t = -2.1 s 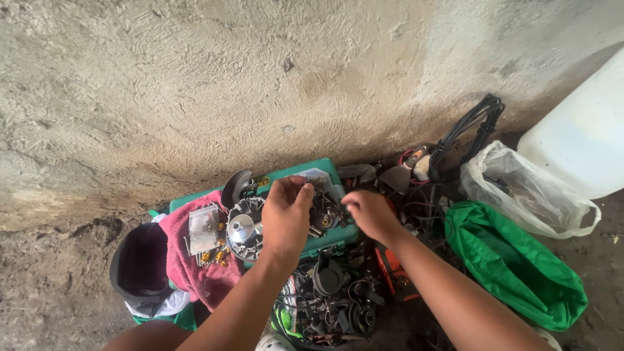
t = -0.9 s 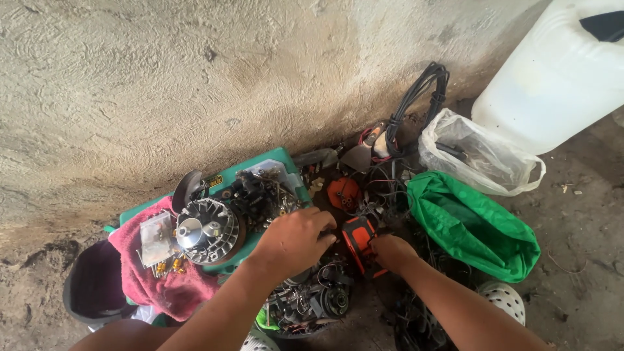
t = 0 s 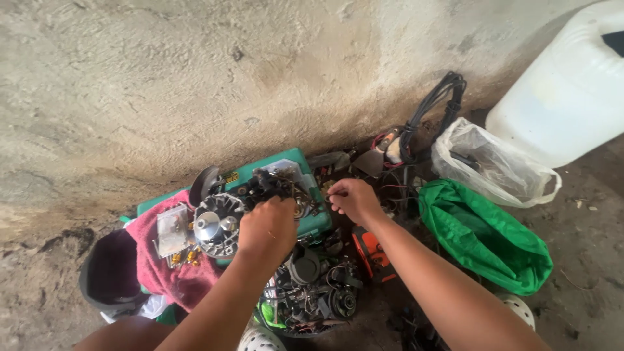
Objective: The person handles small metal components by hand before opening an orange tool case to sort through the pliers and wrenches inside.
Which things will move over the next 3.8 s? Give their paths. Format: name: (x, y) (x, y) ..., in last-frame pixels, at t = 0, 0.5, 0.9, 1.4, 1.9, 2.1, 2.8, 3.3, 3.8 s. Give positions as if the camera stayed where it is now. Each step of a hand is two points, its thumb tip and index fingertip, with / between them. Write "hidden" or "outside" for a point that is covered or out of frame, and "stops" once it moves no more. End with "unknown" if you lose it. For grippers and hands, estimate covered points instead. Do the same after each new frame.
left hand: (295, 223)/(288, 215) (295, 225)/(287, 219) (300, 228)/(293, 220) (306, 230)/(299, 221) (308, 233)/(300, 221) (310, 233)/(303, 220) (299, 252)/(290, 235) stops
right hand: (332, 197)/(330, 193) (326, 201)/(326, 201) (378, 233)/(377, 232) (384, 261)/(378, 256) (372, 224)/(376, 223) (357, 201)/(362, 198) (332, 207)/(332, 200) (326, 205)/(321, 201) (382, 257)/(380, 257)

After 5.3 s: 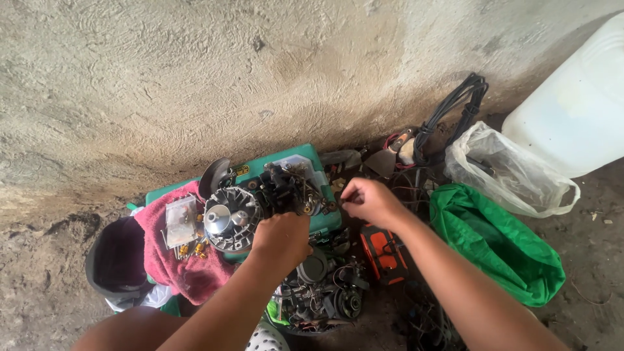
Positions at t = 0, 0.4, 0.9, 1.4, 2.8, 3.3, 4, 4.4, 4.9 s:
right hand: (343, 208)/(343, 201) (334, 215)/(337, 207) (334, 211)/(335, 203) (350, 199)/(351, 193) (384, 245)/(382, 242) (342, 201)/(345, 200) (335, 192)/(336, 189) (332, 192)/(336, 189) (386, 253)/(386, 252)

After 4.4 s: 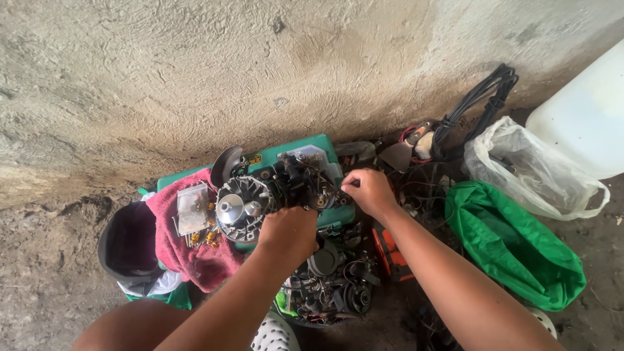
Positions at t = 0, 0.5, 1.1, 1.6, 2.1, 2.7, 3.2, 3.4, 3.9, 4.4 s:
small dark metal bolt: hidden hidden hidden (382, 188) (371, 193) (406, 177) (506, 172) (487, 173) hidden hidden
left hand: (314, 247)/(306, 232) (319, 249)/(310, 232) (319, 252)/(312, 232) (367, 208)/(359, 196) (365, 202)/(366, 198) (362, 212)/(358, 207) (364, 221)/(358, 211) (365, 222)/(357, 213) (347, 254)/(340, 233) (328, 276)/(314, 264)
right hand: (343, 188)/(348, 185) (396, 253)/(396, 251) (394, 261)/(393, 253) (397, 192)/(395, 186) (386, 207)/(385, 199) (402, 182)/(401, 175) (499, 174)/(503, 170) (479, 171)/(482, 169) (438, 180)/(441, 179) (361, 206)/(361, 203)

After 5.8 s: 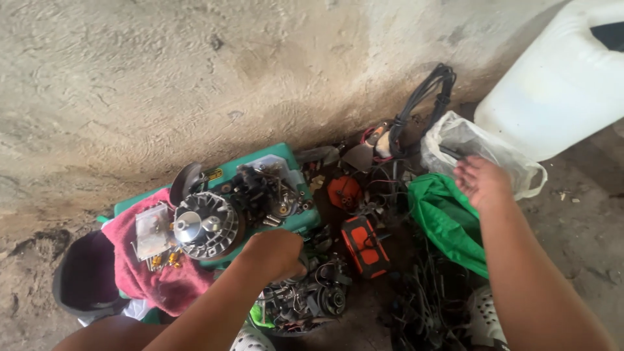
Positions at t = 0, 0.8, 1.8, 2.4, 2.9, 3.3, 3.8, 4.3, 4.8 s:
left hand: (301, 274)/(287, 264) (307, 270)/(299, 251) (301, 272)/(296, 249) (295, 271)/(282, 257) (292, 269)/(280, 254) (293, 270)/(281, 256) (294, 271)/(283, 256) (295, 270)/(287, 250) (296, 271)/(290, 248)
right hand: (473, 158)/(470, 158) (381, 245)/(382, 241) (370, 265)/(364, 248) (306, 194)/(310, 190) (298, 209)/(300, 202) (359, 223)/(363, 226) (396, 291)/(400, 282) (359, 275)/(357, 270) (358, 278)/(356, 272)

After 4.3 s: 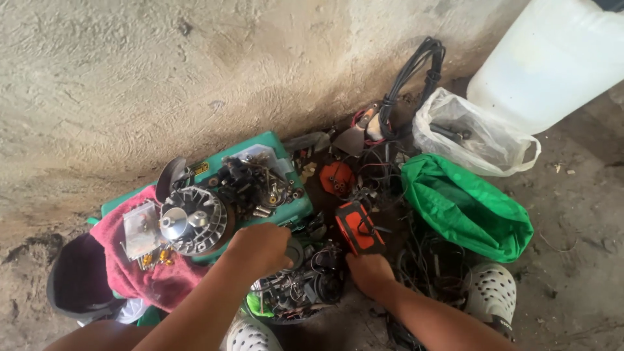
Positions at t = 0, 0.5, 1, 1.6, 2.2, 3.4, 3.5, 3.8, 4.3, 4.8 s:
right hand: (357, 267)/(355, 263) (356, 270)/(354, 265) (358, 233)/(364, 231) (352, 247)/(341, 242) (355, 246)/(353, 246) (313, 190)/(315, 185) (300, 189)/(301, 183) (285, 200)/(285, 194) (293, 186)/(291, 181) (345, 192)/(347, 187)

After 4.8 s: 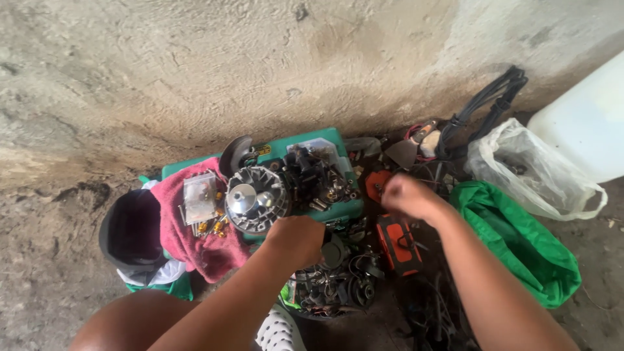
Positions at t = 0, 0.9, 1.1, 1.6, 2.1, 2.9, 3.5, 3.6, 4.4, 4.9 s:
orange tool case: (398, 246) (398, 246) (398, 246) (401, 239) (415, 251) hidden hidden hidden hidden hidden
orange and black case lid: (400, 243) (400, 243) (400, 243) (403, 235) (419, 244) hidden hidden hidden hidden hidden
left hand: (321, 262)/(309, 248) (328, 266)/(319, 246) (328, 267)/(318, 246) (331, 267)/(318, 250) (350, 262)/(338, 239) (612, 269)/(597, 228) (601, 318)/(584, 256) (590, 324)/(578, 258) (553, 322)/(565, 273) (481, 263)/(501, 246)
right hand: (385, 201)/(387, 197) (412, 228)/(416, 234) (405, 224)/(420, 215) (381, 269)/(402, 229) (395, 258)/(407, 228) outside/(623, 177) outside outside outside/(607, 211) outside/(611, 195)

